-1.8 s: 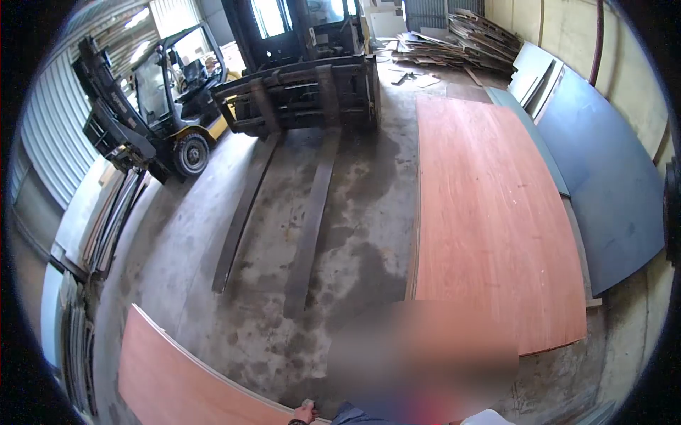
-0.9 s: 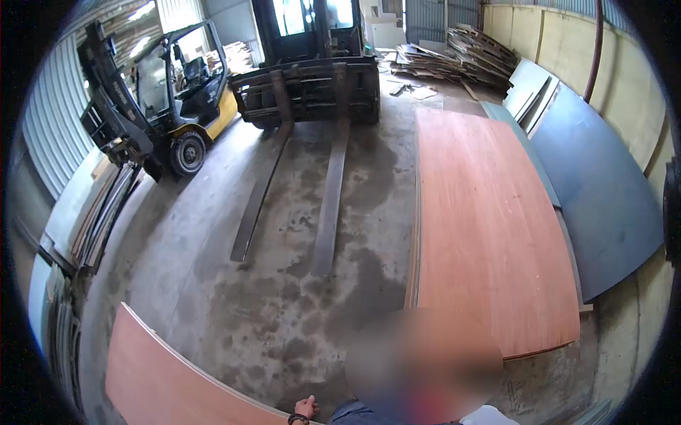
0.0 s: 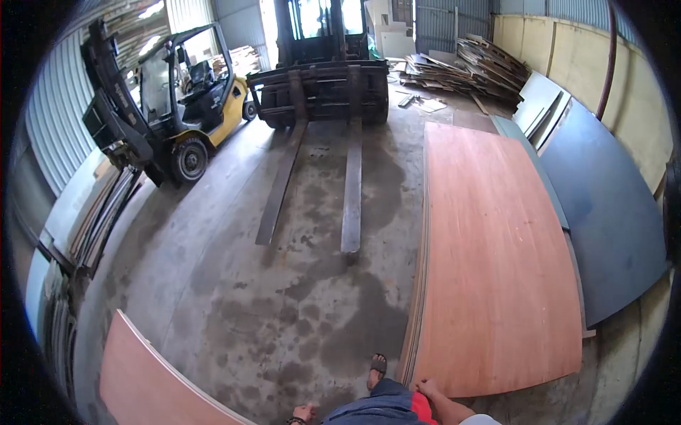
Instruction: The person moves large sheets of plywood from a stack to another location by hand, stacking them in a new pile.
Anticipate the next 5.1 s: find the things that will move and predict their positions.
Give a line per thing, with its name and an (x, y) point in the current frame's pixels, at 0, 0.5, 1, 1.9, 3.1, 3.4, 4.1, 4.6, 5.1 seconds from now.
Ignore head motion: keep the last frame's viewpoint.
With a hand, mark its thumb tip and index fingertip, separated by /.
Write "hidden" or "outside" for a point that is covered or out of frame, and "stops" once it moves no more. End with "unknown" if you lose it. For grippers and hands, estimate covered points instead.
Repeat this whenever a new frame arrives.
large reddish plywood sheet: (493, 236) (493, 236) (493, 236) (493, 236) (493, 236) (493, 236) (493, 236) (493, 236) (468, 132)
left hand: (314, 402)/(312, 407) (312, 356)/(315, 363) (306, 336)/(307, 345) (328, 273)/(329, 281) (352, 164)/(352, 169) (359, 171)/(358, 176) (362, 137)/(361, 142) (399, 113)/(397, 115) (431, 121)/(429, 122)
right hand: (414, 383)/(417, 383) (417, 344)/(419, 343) (414, 348)/(418, 349) (428, 295)/(429, 296) (416, 192)/(417, 195) (424, 181)/(425, 183) (414, 159)/(415, 163) (413, 152)/(414, 154) (437, 110)/(437, 115)

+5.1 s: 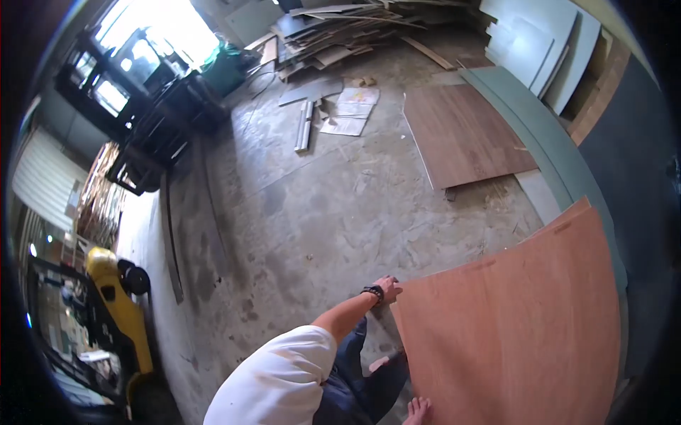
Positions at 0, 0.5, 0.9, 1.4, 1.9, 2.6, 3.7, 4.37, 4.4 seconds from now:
large reddish plywood sheet: (513, 340) (525, 348) (509, 404) outside outside outside outside outside outside
left hand: (400, 291)/(395, 287) (412, 290)/(410, 285) (424, 266)/(419, 263) (394, 283)/(364, 290) (493, 304)/(487, 308) (406, 315)/(393, 321) outside/(401, 420) outside outside
right hand: (430, 406)/(432, 399) (375, 378)/(374, 378) (395, 324)/(397, 318) (335, 315)/(340, 312) (292, 362)/(301, 354) (192, 304)/(204, 295) (204, 369)/(217, 366) outside outside

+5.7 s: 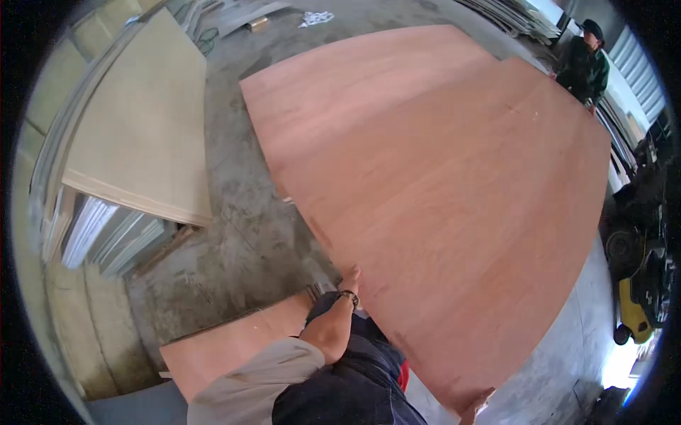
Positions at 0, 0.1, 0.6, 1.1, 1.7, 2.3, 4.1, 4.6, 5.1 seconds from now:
large reddish plywood sheet: (458, 207) (446, 193) (381, 123) (359, 117) (341, 147) (326, 146) (503, 165) stops
left hand: (354, 268)/(346, 265) (341, 254)/(334, 254) (295, 176)/(298, 183) (261, 146)/(266, 156) (261, 165)/(261, 176) (261, 161)/(264, 170) (310, 214)/(301, 220) (410, 257)/(399, 259) (499, 373)/(495, 369)
right hand: (492, 386)/(486, 380) (481, 377)/(475, 371) (416, 308)/(414, 305) (310, 247)/(313, 253) (304, 247)/(300, 251) (309, 236)/(306, 239) (322, 357)/(324, 355) (332, 376)/(330, 373) outside

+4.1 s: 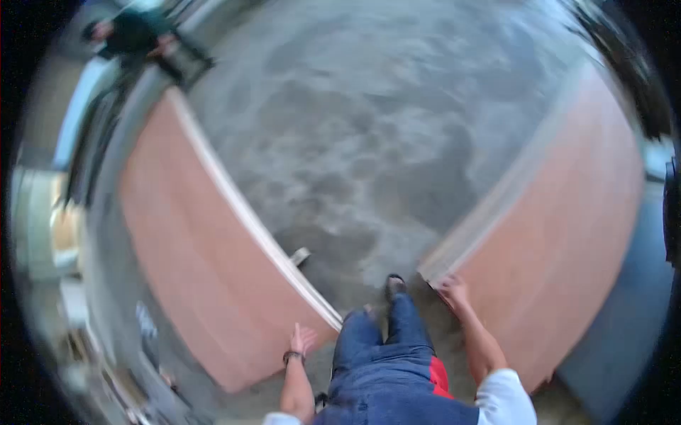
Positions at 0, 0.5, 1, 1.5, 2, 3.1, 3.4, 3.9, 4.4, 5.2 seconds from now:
large reddish plywood sheet: (559, 250) (559, 250) (559, 250) (559, 250) (559, 250) (559, 250) (559, 250) (596, 138) (602, 125) (615, 93)
left hand: (294, 327)/(306, 330) (305, 221)/(311, 231) (423, 63)/(419, 70) (463, 16)/(462, 23) outside/(505, 3) (575, 23)/(573, 23) (594, 51)/(592, 50) (593, 73)/(595, 72) (605, 79)/(600, 80) (622, 92)/(619, 87)
right hand: (445, 281)/(443, 278) (464, 265)/(462, 268) (538, 148)/(535, 151) (555, 75)/(553, 79) (570, 52)/(568, 55) (576, 43)/(574, 45) (596, 52)/(594, 53) (586, 63)/(582, 62) (594, 64)/(593, 65) (595, 40)/(594, 41)

